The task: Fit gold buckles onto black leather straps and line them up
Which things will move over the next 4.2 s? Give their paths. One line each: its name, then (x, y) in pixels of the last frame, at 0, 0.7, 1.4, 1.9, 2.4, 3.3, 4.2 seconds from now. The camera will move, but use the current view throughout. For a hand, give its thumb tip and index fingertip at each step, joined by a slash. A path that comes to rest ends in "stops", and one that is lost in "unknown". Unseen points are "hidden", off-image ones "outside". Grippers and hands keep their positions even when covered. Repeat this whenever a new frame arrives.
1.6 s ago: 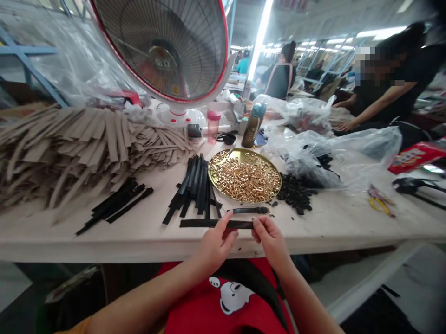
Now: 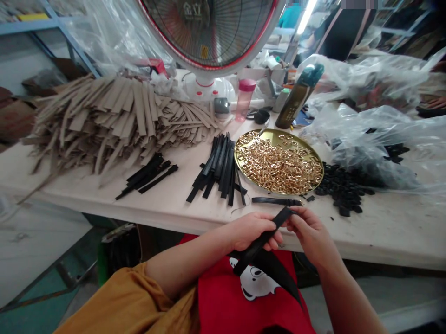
black leather strap: (262, 240) (275, 218) (274, 216) (275, 220) (277, 222) (270, 228) (279, 219)
small black keeper loop: (291, 213) (284, 213) (284, 214) (283, 217) (284, 218) (281, 227) (269, 219)
left hand: (275, 230)/(287, 229) (271, 223)/(276, 232) (271, 222)/(271, 233) (271, 226)/(270, 232) (274, 227)/(270, 235) (271, 232)/(265, 236) (268, 223)/(273, 209)
right hand: (290, 214)/(287, 211) (287, 217)/(286, 213) (288, 216)/(287, 216) (287, 215)/(281, 215) (286, 222)/(283, 216) (286, 224)/(282, 226) (275, 222)/(271, 226)

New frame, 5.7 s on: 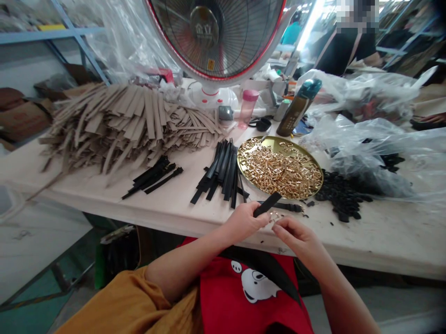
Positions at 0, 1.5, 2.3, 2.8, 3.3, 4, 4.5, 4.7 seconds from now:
black leather strap: (263, 208) (277, 217) (284, 226) (280, 220) (277, 225) (277, 200) (272, 213) (274, 211)
small black keeper loop: hidden hidden hidden hidden (351, 197) (291, 201) (284, 212) (286, 210)
left hand: (269, 216)/(266, 219) (270, 224)/(268, 231) (281, 229)/(268, 234) (281, 222)/(276, 228) (277, 226)/(273, 232) (277, 203)/(274, 207) (273, 216)/(269, 222) (276, 213)/(274, 220)
right hand: (273, 227)/(273, 233) (273, 222)/(273, 229) (279, 228)/(276, 231) (350, 199)/(349, 201) (351, 198)/(350, 197) (299, 195)/(291, 204) (290, 211)/(284, 215) (297, 208)/(285, 211)

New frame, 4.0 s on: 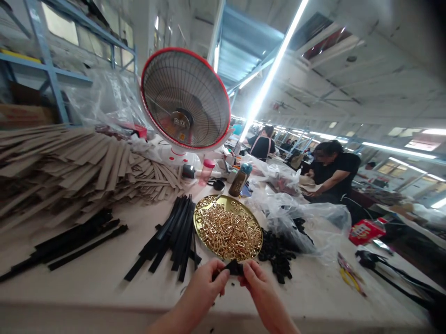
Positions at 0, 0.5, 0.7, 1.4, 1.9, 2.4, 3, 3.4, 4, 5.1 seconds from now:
black leather strap: (229, 269) (224, 287) (226, 284) (227, 310) (223, 304) (224, 305) outside (220, 326) outside outside
gold buckle: hidden hidden hidden hidden hidden (225, 304) (230, 333) outside outside outside
small black keeper loop: hidden hidden hidden hidden hidden hidden hidden (222, 325) outside outside
small black keeper loop: (240, 269) (234, 284) (236, 282) (235, 306) (231, 302) (231, 303) outside (232, 324) hidden hidden
left hand: (228, 273)/(225, 279) (224, 291)/(221, 301) (227, 287)/(226, 297) (228, 318)/(228, 332) (225, 303)/(227, 318) (223, 314)/(229, 298) outside/(220, 329) outside/(216, 332) outside outside
right hand: (245, 263)/(241, 273) (239, 283)/(234, 289) (244, 279)/(235, 283) (239, 300)/(234, 299) (236, 297)/(231, 292) (235, 298)/(232, 301) (228, 326)/outside unknown

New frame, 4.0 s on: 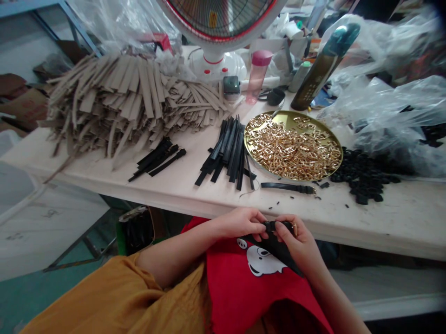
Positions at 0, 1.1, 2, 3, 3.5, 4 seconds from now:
black leather strap: (272, 227) (270, 237) (274, 239) (279, 237) (274, 229) (279, 235)
gold buckle: (295, 228) (293, 245) (296, 248) (306, 243) (306, 236) (306, 242)
small black keeper loop: (270, 226) (270, 236) (273, 238) (280, 237) (281, 231) (283, 235)
left hand: (267, 230)/(271, 231) (269, 241)/(270, 248) (272, 250)/(261, 258) (277, 241)/(273, 253) (279, 238)/(272, 245) (278, 243)/(266, 249)
right hand: (277, 223)/(278, 223) (276, 237)/(277, 240) (280, 238)/(275, 234) (287, 234)/(276, 224) (288, 226)/(280, 216) (291, 232)/(282, 221)

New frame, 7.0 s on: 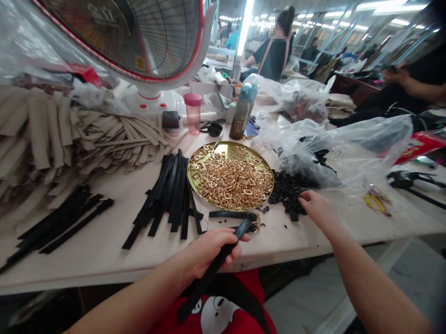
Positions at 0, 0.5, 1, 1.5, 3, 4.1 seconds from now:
black leather strap: (217, 264) (215, 299) (232, 253) (231, 248) (209, 251) (213, 251)
small black keeper loop: (300, 198) (268, 223) (244, 240) (238, 246) hidden hidden
left hand: (238, 240)/(248, 239) (231, 277)/(248, 269) (226, 269)/(235, 273) (230, 256)/(230, 247) (213, 263)/(215, 262) (221, 262)/(219, 264)
right hand: (302, 199)/(302, 198) (266, 226)/(269, 225) (246, 242)/(247, 239) (234, 252)/(233, 245) (220, 258)/(223, 248) (228, 262)/(227, 257)

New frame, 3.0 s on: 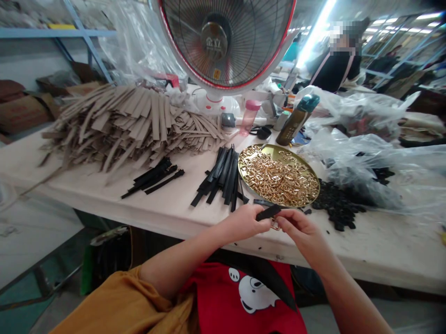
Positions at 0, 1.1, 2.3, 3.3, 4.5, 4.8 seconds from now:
black leather strap: (266, 214) (264, 219) (280, 232) (278, 230) (283, 225) (281, 223)
gold buckle: (275, 224) (273, 228) (272, 232) (272, 234) hidden hidden
left hand: (270, 222)/(269, 224) (272, 227)/(268, 230) (276, 239)/(274, 246) (274, 236)/(269, 238) (282, 227)/(282, 231) (280, 224)/(277, 230)
right hand: (277, 219)/(275, 217) (277, 230)/(274, 228) (280, 236)/(279, 243) (278, 232)/(274, 236) (332, 220)/(326, 219) (341, 217)/(341, 215)

